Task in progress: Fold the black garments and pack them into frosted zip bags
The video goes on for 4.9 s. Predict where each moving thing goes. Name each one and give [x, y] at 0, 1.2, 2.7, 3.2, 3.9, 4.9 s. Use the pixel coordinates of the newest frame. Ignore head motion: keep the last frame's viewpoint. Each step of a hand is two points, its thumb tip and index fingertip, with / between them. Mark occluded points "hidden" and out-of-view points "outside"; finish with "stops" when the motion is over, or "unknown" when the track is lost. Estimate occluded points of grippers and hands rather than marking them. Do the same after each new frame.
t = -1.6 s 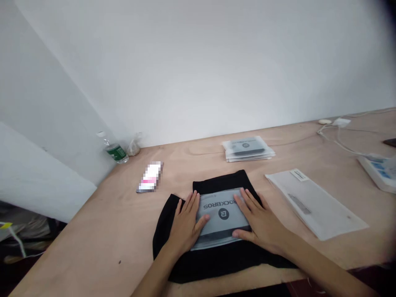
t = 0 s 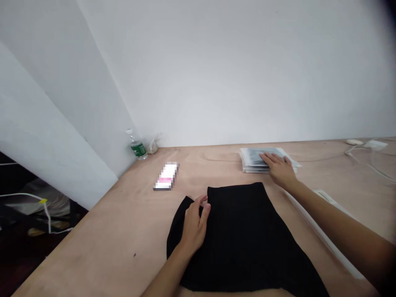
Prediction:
black garment: [238, 241] [258, 238] [244, 223] [237, 219] [236, 219] [258, 216]
left hand: [207, 204]/[208, 196] [212, 196]/[213, 198] [188, 230]/[183, 212] [185, 224]/[172, 207] [185, 223]/[174, 231] [222, 229]/[202, 213]
right hand: [273, 163]/[261, 155] [276, 193]/[269, 188] [288, 224]/[287, 215] [274, 232]/[270, 217] [214, 262]/[210, 235] [250, 242]/[236, 228]

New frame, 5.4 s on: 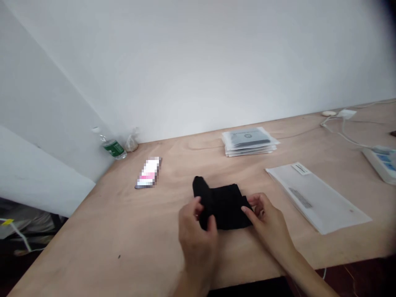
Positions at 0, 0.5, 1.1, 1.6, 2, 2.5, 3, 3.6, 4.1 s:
black garment: [222, 206] [223, 202] [227, 197] [230, 205] [230, 204] [226, 202] [232, 203] [222, 216] [225, 210]
frosted zip bag with white label: [317, 196] [317, 196] [317, 196] [317, 196] [317, 196] [317, 196] [317, 196] [216, 185] [193, 180]
left hand: [207, 213]/[200, 199] [236, 227]/[245, 227] [238, 218]/[239, 205] [245, 231]/[233, 193] [233, 228]/[234, 216] [222, 222]/[232, 223] [238, 240]/[241, 215] [202, 205]/[209, 194] [184, 204]/[191, 184]
right hand: [247, 207]/[248, 203] [239, 203]/[245, 210] [248, 203]/[244, 188] [247, 205]/[243, 189] [246, 205]/[242, 190] [248, 209]/[234, 189] [278, 196]/[279, 187] [238, 202]/[223, 191] [230, 203]/[231, 193]

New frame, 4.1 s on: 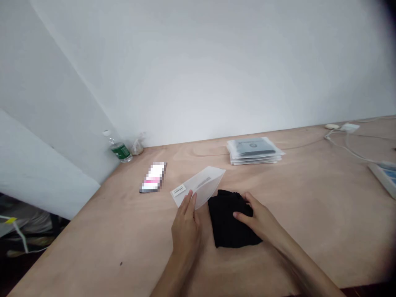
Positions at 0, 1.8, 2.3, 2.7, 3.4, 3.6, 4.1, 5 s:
black garment: [231, 219] [225, 203] [221, 209] [222, 208] [222, 211] [221, 213] [223, 214] [217, 213]
frosted zip bag with white label: [199, 187] [227, 203] [222, 209] [224, 213] [222, 214] [219, 214] [223, 215] [216, 215]
left hand: [190, 211]/[198, 191] [219, 235]/[232, 223] [214, 232]/[219, 239] [195, 239]/[203, 239] [186, 236]/[192, 240] [186, 235]/[191, 240] [217, 241]/[211, 209] [213, 214]/[207, 192]
right hand: [237, 212]/[237, 202] [232, 205]/[227, 205] [222, 211]/[215, 201] [207, 230]/[207, 200] [221, 242]/[213, 247] [244, 239]/[237, 243] [240, 227]/[234, 203] [222, 240]/[216, 203]

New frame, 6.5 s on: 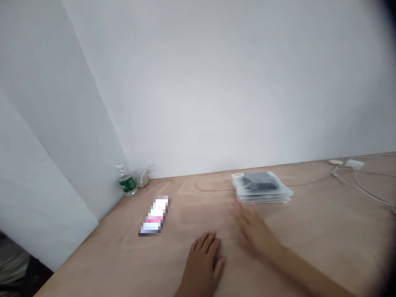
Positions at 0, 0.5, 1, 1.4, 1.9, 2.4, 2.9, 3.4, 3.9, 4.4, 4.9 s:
left hand: [223, 260]/[222, 241] [226, 263]/[226, 239] [226, 269]/[226, 242] stops
right hand: [246, 228]/[230, 212] [234, 259]/[222, 239] stops

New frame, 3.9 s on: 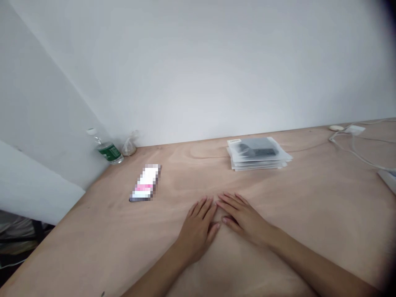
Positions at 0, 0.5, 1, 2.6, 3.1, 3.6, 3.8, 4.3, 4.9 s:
black garment: [256, 148] [256, 148] [256, 148] [235, 231] [237, 266] [220, 267] [214, 265] [234, 275] [235, 277]
frosted zip bag with white label: [257, 150] [257, 150] [257, 150] [244, 244] [244, 273] [226, 266] [219, 265] [234, 273] [235, 274]
left hand: [218, 225]/[219, 205] [217, 226]/[218, 205] [216, 226]/[219, 205] [179, 224]/[183, 215] [208, 215]/[208, 225] [180, 235]/[178, 246] [173, 239]/[173, 239] [183, 265]/[193, 261] [227, 259]/[224, 250]
right hand: [226, 220]/[216, 203] [224, 221]/[215, 203] [224, 220]/[215, 204] [259, 216]/[259, 214] [204, 213]/[207, 214] [246, 205]/[253, 216] [255, 208]/[255, 216] [264, 258]/[253, 248] [257, 250]/[260, 263]

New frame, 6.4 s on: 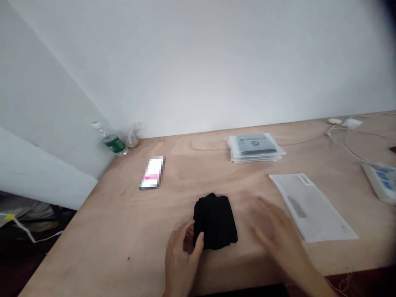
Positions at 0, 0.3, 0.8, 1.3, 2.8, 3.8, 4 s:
black garment: [215, 221] [214, 217] [234, 217] [217, 223] [223, 240] [231, 240] [230, 239]
left hand: [198, 235]/[194, 223] [206, 232]/[204, 219] [209, 240]/[215, 235] [165, 240]/[156, 227] [191, 272]/[188, 230] [209, 224]/[209, 202] [202, 207]/[206, 201]
right hand: [256, 224]/[257, 201] [217, 236]/[207, 211] [266, 210]/[267, 196] [267, 213]/[265, 199] [248, 260]/[244, 226] [263, 194]/[256, 182] [258, 188]/[254, 179]

